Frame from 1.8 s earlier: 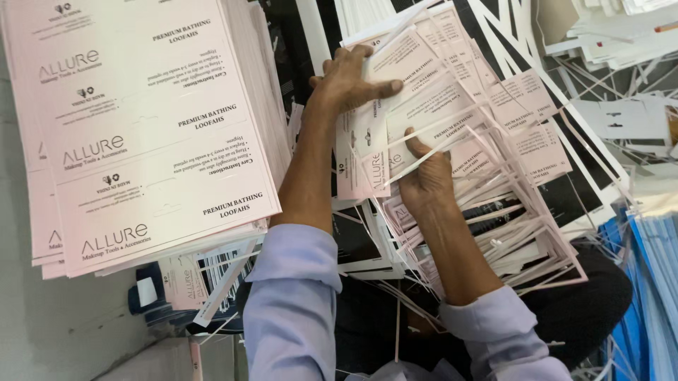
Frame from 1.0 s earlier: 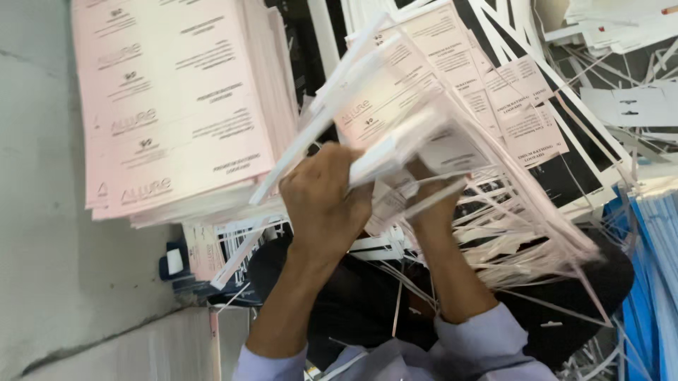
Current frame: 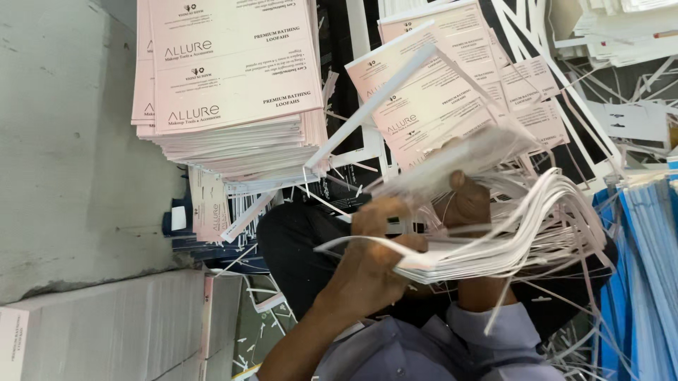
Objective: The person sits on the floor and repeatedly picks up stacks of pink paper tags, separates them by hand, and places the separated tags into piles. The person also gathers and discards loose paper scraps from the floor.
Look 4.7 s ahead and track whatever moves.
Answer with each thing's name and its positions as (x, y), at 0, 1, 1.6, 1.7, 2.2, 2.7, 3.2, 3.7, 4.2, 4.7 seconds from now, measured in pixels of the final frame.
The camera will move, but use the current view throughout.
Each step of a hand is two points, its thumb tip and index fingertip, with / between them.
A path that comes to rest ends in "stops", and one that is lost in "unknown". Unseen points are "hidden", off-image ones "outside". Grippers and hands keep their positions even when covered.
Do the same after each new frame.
stack of pink paper tags: (456, 164) (442, 184) (432, 193) (424, 197) (408, 218) (406, 189) (430, 207) (317, 133) (191, 196) (208, 201)
stack of pink paper tags: (461, 257) (447, 246) (431, 236) (425, 238) (407, 245) (403, 222) (412, 243) (396, 177) hidden hidden
bundle of paper offcut strips: (556, 222) (538, 202) (540, 206) (544, 208) (534, 221) (520, 248) (509, 276) (466, 226) (430, 261) (452, 263)
left hand: (422, 272)/(422, 248) (417, 248)/(414, 215) (395, 237)/(402, 215) (391, 240)/(396, 217) (375, 245)/(375, 222) (376, 226)/(376, 203) (385, 240)/(383, 223) (375, 206)/(376, 176) (387, 196)/(388, 170) (372, 197)/(371, 177)
right hand: (452, 189)/(449, 165) (448, 208)/(441, 180) (447, 198)/(440, 163) (442, 202)/(435, 164) (448, 182)/(447, 154) (510, 319)/(539, 259) (449, 229)/(435, 196) (280, 213)/(278, 182) (176, 182)/(179, 162) (176, 160)/(163, 135)

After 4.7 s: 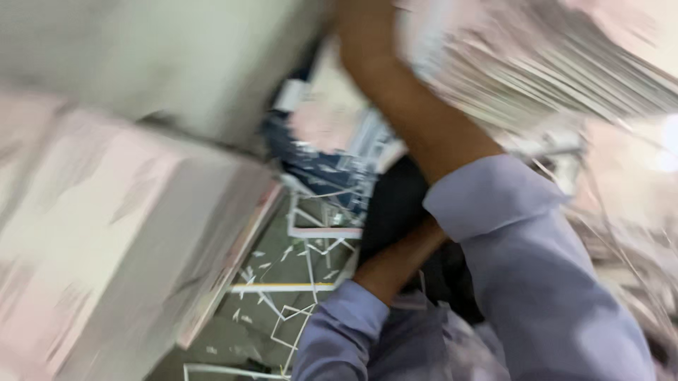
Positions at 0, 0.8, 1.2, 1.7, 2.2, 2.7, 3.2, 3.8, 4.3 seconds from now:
stack of pink paper tags: (328, 101) (348, 102) stops
stack of pink paper tags: hidden (635, 246) (671, 262) (636, 230) (643, 228) (658, 253) outside outside (648, 267)
bundle of paper offcut strips: (570, 311) (663, 356) outside outside outside outside outside outside outside
left hand: (529, 209)/(528, 185) (605, 249)/(601, 225) (639, 260)/(656, 241) (638, 241)/(635, 212) (649, 233)/(659, 198) outside/(677, 226) (677, 259)/(663, 253) (671, 264)/outside (670, 256)/(652, 254)
right hand: (337, 29)/outside (651, 275)/(658, 263) outside outside (615, 295)/(670, 278) (636, 257)/(654, 232) (658, 274)/outside (653, 295)/(667, 260) (620, 265)/(648, 249)

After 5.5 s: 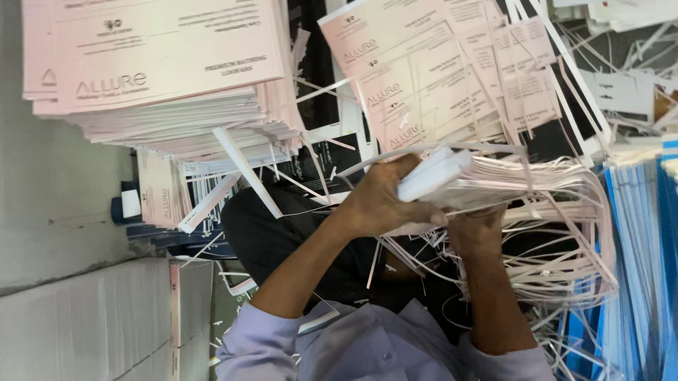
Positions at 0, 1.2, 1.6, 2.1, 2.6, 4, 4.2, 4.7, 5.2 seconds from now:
stack of pink paper tags: (466, 193) (471, 243) (435, 209) (385, 233) (363, 246) (381, 243) (376, 237) (349, 255) (123, 235)
bundle of paper offcut strips: (546, 233) (541, 219) (536, 223) (513, 227) (504, 220) (514, 228) (514, 225) (508, 216) (497, 212)
left hand: (441, 214)/(437, 173) (432, 186)/(405, 119) (418, 227)/(405, 202) (359, 252)/(351, 235) (345, 256)/(353, 235) (371, 248)/(380, 202) (360, 241)/(353, 176) (335, 251)/(339, 239) (134, 239)/(122, 230)
right hand: (455, 197)/(482, 168) (458, 227)/(459, 193) (452, 221)/(444, 176) (485, 155)/(451, 146) (463, 147)/(454, 129) (420, 173)/(419, 173) (434, 167)/(432, 168) (454, 172)/(466, 158) (514, 164)/(502, 172)

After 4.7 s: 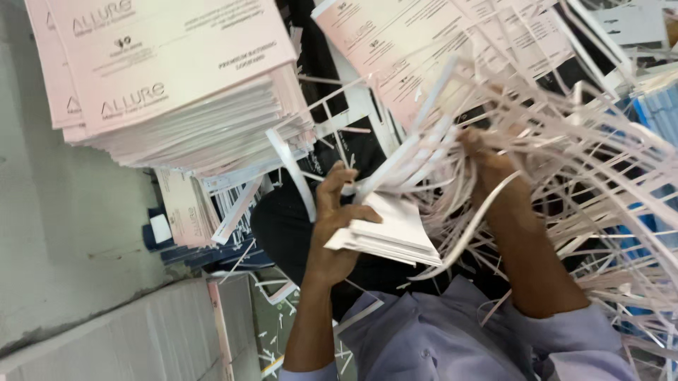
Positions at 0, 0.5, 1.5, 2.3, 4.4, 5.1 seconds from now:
stack of pink paper tags: (387, 233) (164, 252) hidden (489, 38) (318, 188) (262, 354)
left hand: (372, 230)/(372, 219) (173, 255)/(161, 248) (234, 152)/(235, 127) (449, 50)/(470, 30) (288, 231)/(262, 205) outside
right hand: (475, 130)/(484, 116) (537, 109)/(526, 120) outside (588, 186)/outside unknown

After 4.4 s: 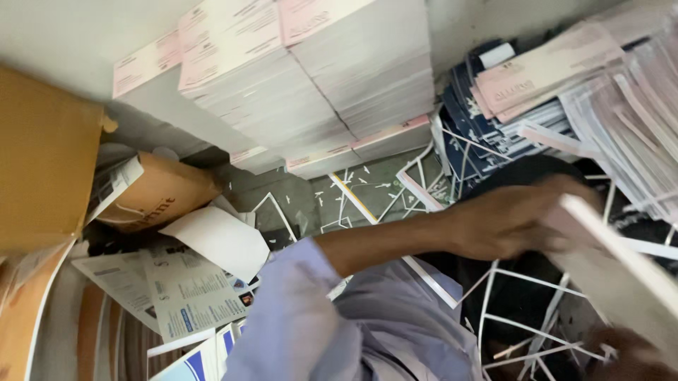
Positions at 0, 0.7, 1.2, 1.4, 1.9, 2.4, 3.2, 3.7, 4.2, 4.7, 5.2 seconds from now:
stack of pink paper tags: (614, 270) (359, 197) (283, 197) (252, 195) (268, 186) (278, 181) stops
long white paper strip: (284, 220) (284, 220) (284, 220) (284, 220) (284, 220) (284, 220) (281, 242) (279, 246) (280, 244) hidden hidden
ladder-shaped paper offcut: (535, 302) (535, 302) (535, 302) (535, 302) (535, 302) (535, 302) (535, 302) (535, 302) (535, 302) (535, 302) (597, 302)
left hand: (565, 246)/(589, 208) (323, 206)/(326, 194) (267, 212)/(262, 206) (229, 208)/(225, 202) (248, 194)/(244, 188) (263, 183)/(252, 183) (280, 214)/(260, 207) (269, 206)/(259, 215) (272, 196)/(249, 188) (268, 189)/(256, 184) (455, 151)/(456, 135)

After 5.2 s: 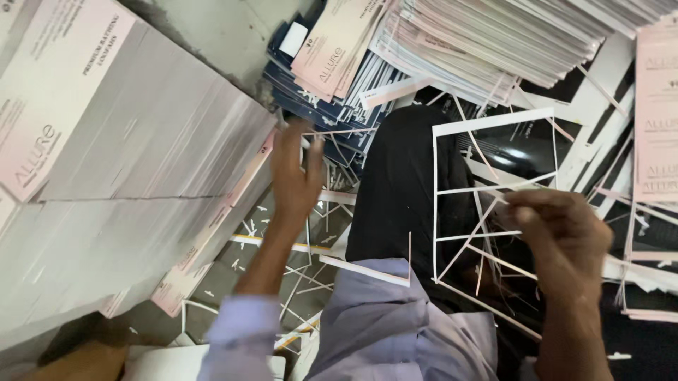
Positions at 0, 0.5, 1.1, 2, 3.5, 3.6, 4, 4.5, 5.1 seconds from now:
stack of pink die-cut tag sheets: (659, 116) (659, 116) (659, 116) (660, 97) (676, 122) (676, 120) (675, 142) (638, 151) (626, 125)
ladder-shaped paper offcut: (495, 190) (483, 190) (496, 218) (496, 218) (496, 218) (496, 218) hidden hidden hidden
left hand: (314, 147)/(303, 132) (327, 103)/(305, 102) outside outside unknown
right hand: (521, 207)/(519, 202) (613, 214)/(620, 207) outside outside outside outside outside outside/(673, 188) outside

